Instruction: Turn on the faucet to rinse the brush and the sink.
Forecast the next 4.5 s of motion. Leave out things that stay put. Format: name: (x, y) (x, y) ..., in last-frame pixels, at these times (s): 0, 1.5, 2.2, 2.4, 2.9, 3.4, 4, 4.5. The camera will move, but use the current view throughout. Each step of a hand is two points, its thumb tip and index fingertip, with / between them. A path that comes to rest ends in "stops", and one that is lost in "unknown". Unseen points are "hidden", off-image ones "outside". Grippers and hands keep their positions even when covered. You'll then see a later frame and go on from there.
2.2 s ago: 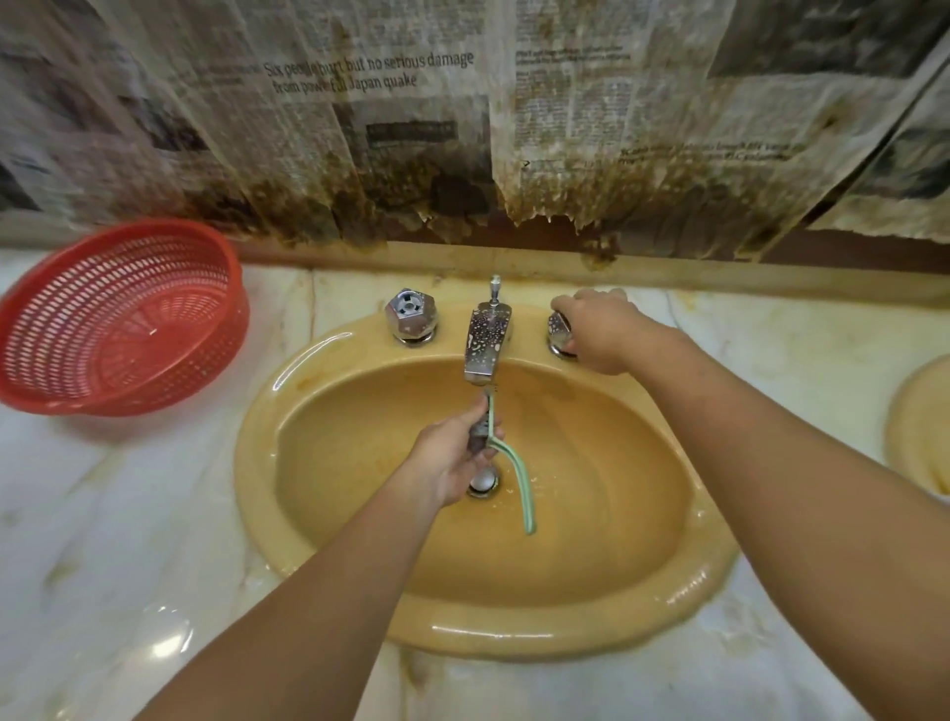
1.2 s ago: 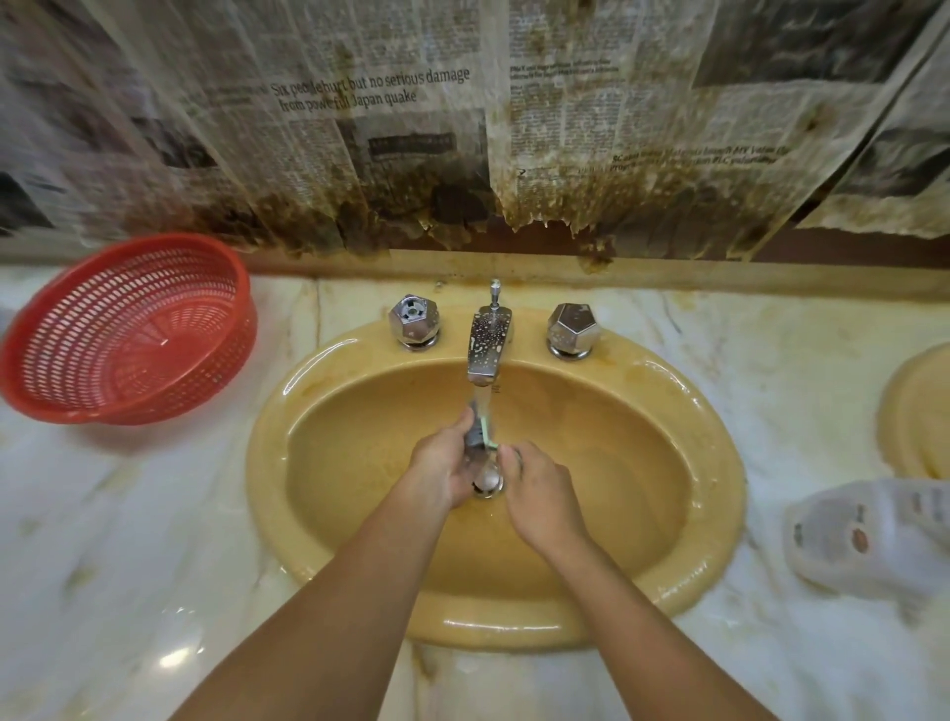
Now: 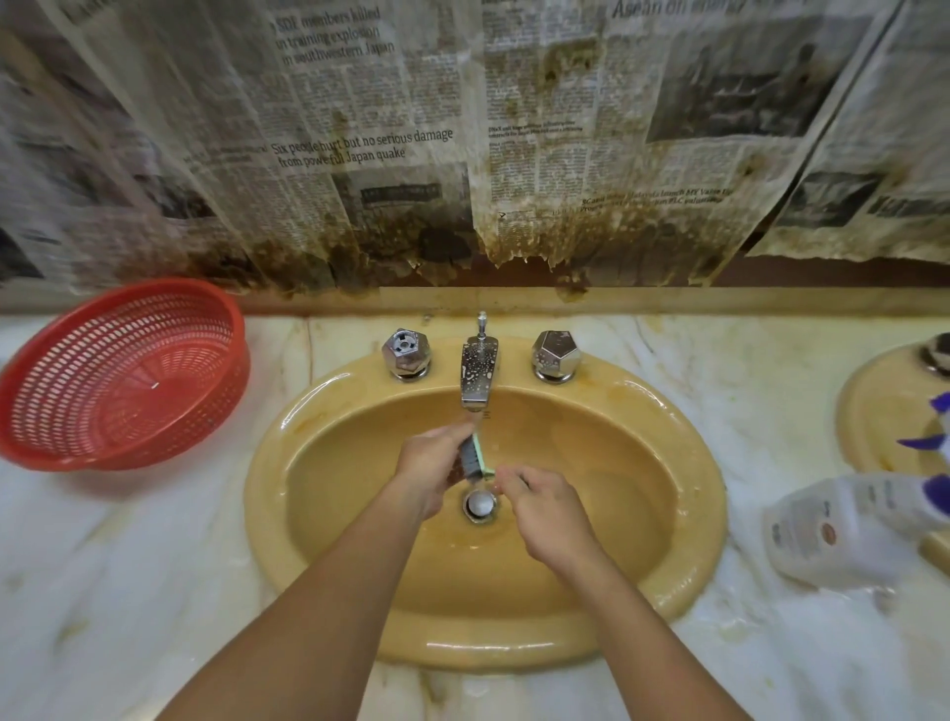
green scrub brush: (479, 465) (733, 452) stops
left hand: (478, 418)/(473, 430) (434, 545)/(435, 536) (410, 473)/(437, 426) (400, 528)/(428, 481) (427, 574)/(433, 525) (493, 607)/(476, 576) (540, 609)/(507, 586) (431, 579)/(416, 518)
right hand: (505, 464)/(496, 495) (534, 453)/(527, 454) (465, 426)/(443, 432) (446, 434)/(421, 447) (438, 442)/(414, 463) (444, 440)/(428, 461) (449, 433)/(427, 455) (484, 424)/(452, 437)

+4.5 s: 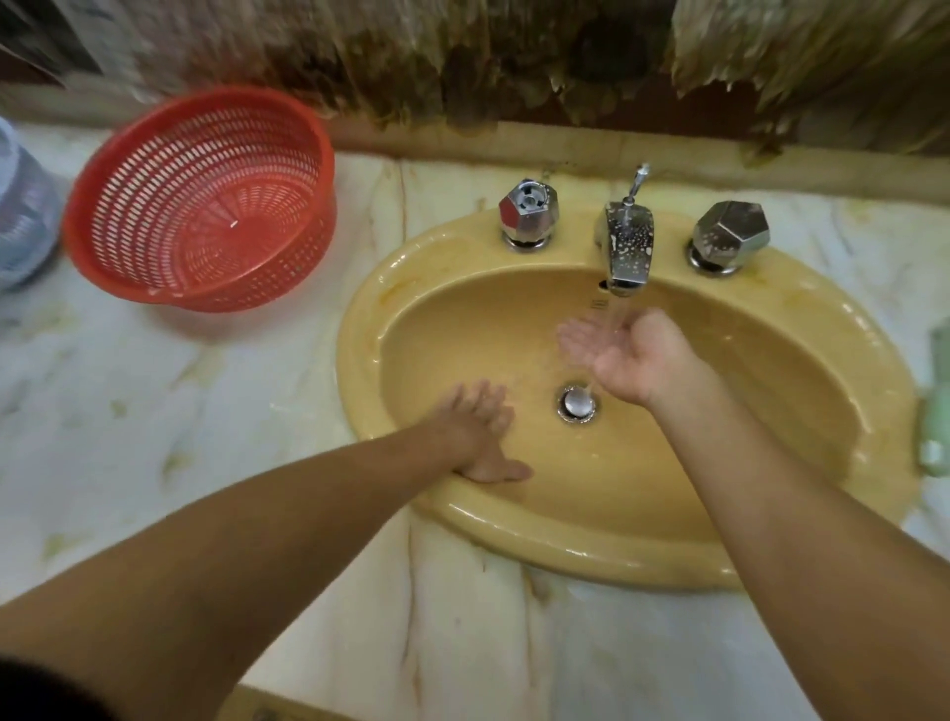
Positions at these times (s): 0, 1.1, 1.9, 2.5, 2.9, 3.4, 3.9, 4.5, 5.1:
left hand: (524, 471)/(506, 406) (498, 445)/(502, 401) (647, 353)/(676, 383) (625, 329)/(663, 354) (582, 321)/(612, 324) (586, 331)/(612, 317) (610, 312)/(658, 317) (698, 493)/(690, 510) (504, 473)/(492, 429)
right hand: (612, 315)/(567, 325) (578, 383)/(548, 393) (632, 501)/(668, 465) (696, 497)/(719, 466) (720, 477)/(737, 421) (721, 466)/(721, 405) (675, 360)/(650, 306) (690, 508)/(690, 475) (634, 485)/(674, 509)

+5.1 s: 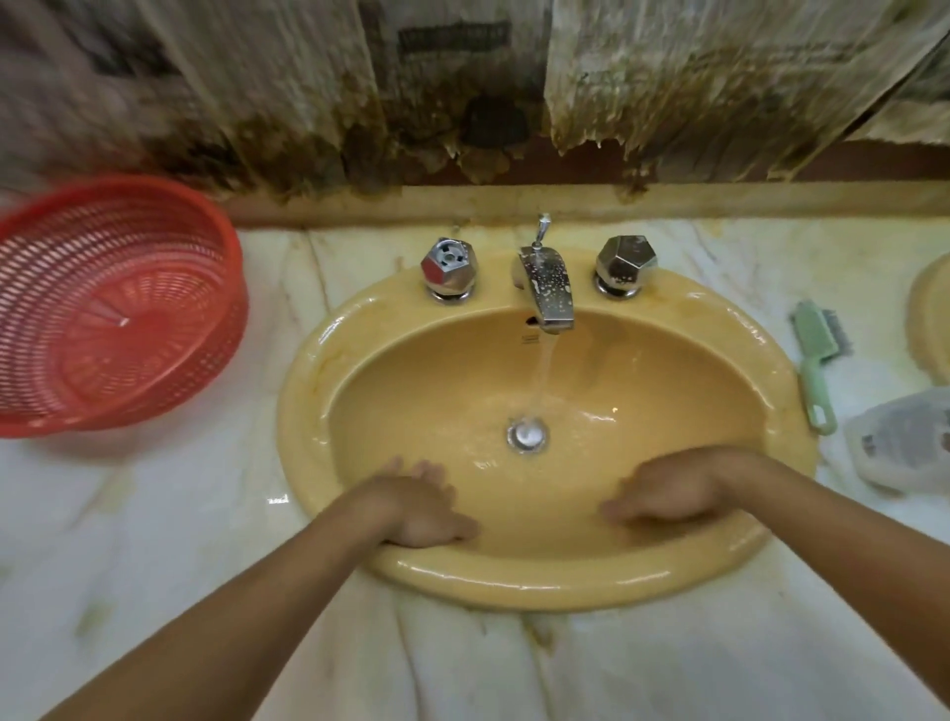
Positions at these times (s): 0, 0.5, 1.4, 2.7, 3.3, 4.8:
left hand: (475, 524)/(452, 481) (434, 435)/(457, 390) (380, 378)/(360, 308) (417, 339)/(409, 271) (316, 440)/(306, 390) (394, 514)/(396, 546)
right hand: (599, 503)/(635, 514) (522, 337)/(479, 352) (561, 346)/(539, 324) (476, 320)/(438, 314) (481, 339)/(463, 331) (644, 528)/(660, 559)

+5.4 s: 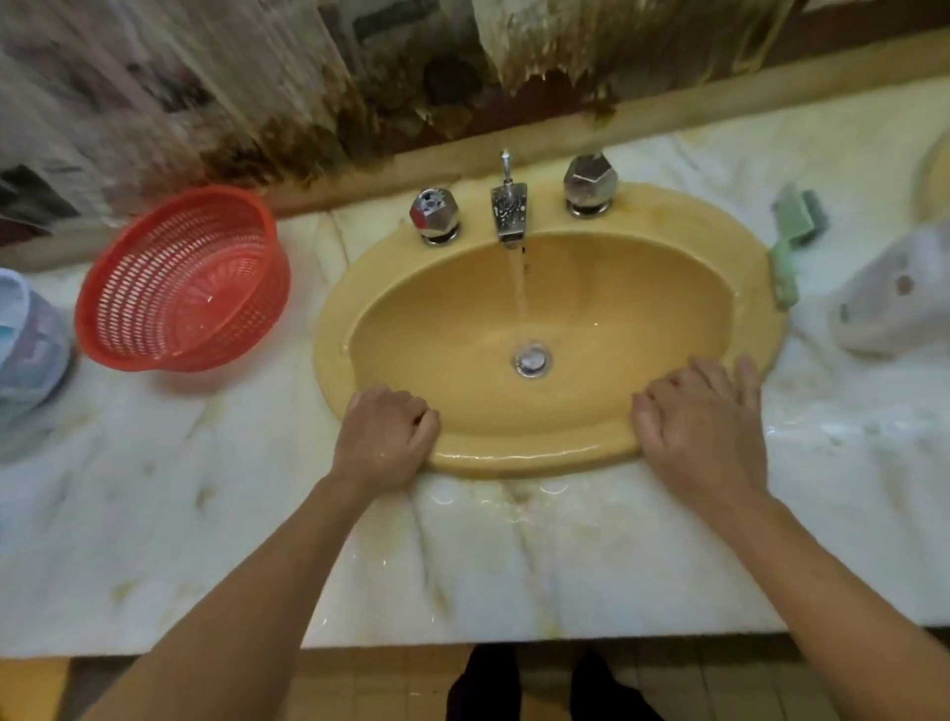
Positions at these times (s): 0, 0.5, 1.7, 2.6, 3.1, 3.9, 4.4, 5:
left hand: (428, 411)/(416, 438) (505, 300)/(544, 283) (491, 305)/(526, 304) (591, 252)/(629, 262) (512, 280)/(545, 261) (512, 274)/(534, 260) (524, 292)/(549, 279) (679, 302)/(699, 323)
right hand: (647, 397)/(656, 412) (625, 405)/(714, 401) (578, 414)/(660, 392) (694, 271)/(722, 213) (694, 272)/(725, 210) (605, 243)/(633, 184) (694, 280)/(727, 220) (712, 372)/(761, 314)

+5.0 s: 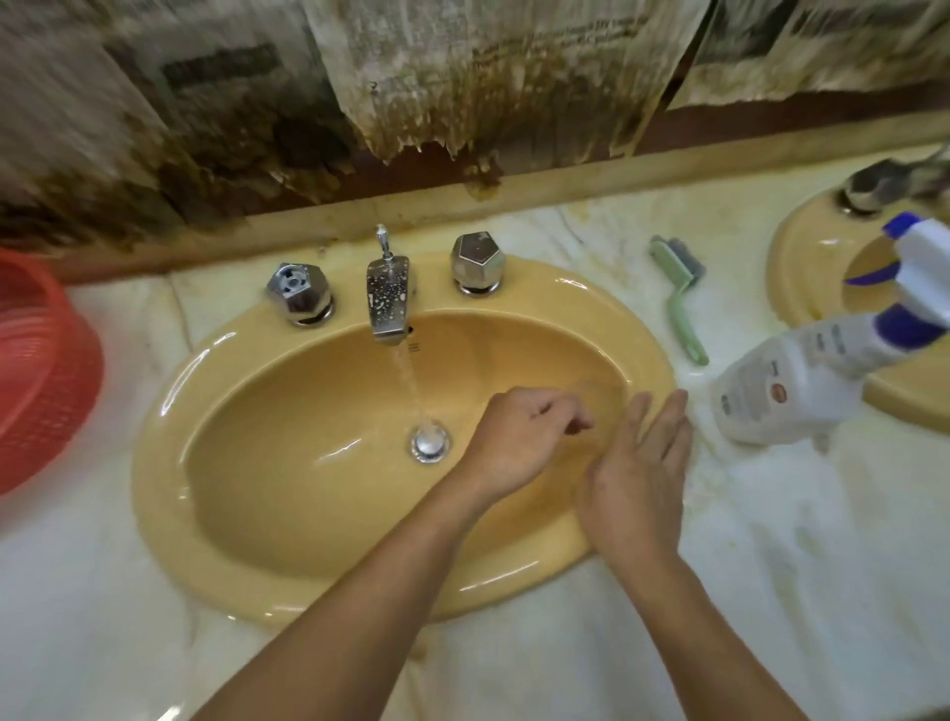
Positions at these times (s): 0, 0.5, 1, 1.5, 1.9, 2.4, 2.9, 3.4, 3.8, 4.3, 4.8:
left hand: (573, 405)/(594, 429) (256, 414)/(251, 355) (254, 382)/(230, 327) (286, 357)/(244, 297) (290, 357)/(252, 297) (289, 356)/(253, 297) (290, 356)/(254, 297) (287, 307)/(288, 294) (312, 250)/(317, 273) (282, 364)/(284, 313) (285, 370)/(261, 309)
right hand: (610, 468)/(650, 406) (593, 435)/(614, 394) (417, 344)/(385, 342) (392, 340)/(359, 324) (342, 326)/(317, 326) (384, 328)/(361, 267) (407, 343)/(376, 339) (249, 259)/(221, 279) (205, 162)/(230, 223) (407, 350)/(377, 348) (429, 328)/(422, 314)

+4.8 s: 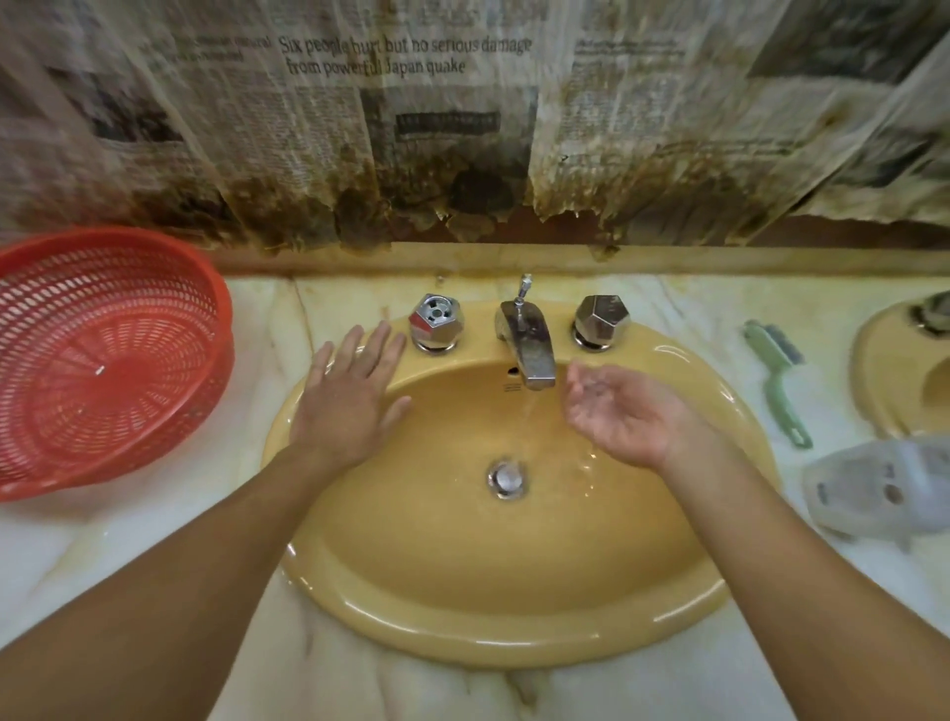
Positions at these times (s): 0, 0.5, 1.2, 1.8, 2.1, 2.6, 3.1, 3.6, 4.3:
left hand: (408, 391)/(394, 330) (406, 392)/(393, 332) (420, 389)/(393, 331) (559, 328)/(560, 312) (542, 374)/(542, 333) (404, 409)/(377, 344) (399, 417)/(379, 358) (377, 421)/(382, 358) (500, 592)/(475, 558)
right hand: (578, 380)/(567, 366) (566, 311)/(588, 288) (527, 420)/(512, 415) (585, 229)/(570, 279) (635, 311)/(624, 333) (551, 411)/(510, 417) (534, 413)/(501, 406) (519, 405)/(483, 411) (539, 430)/(510, 421)

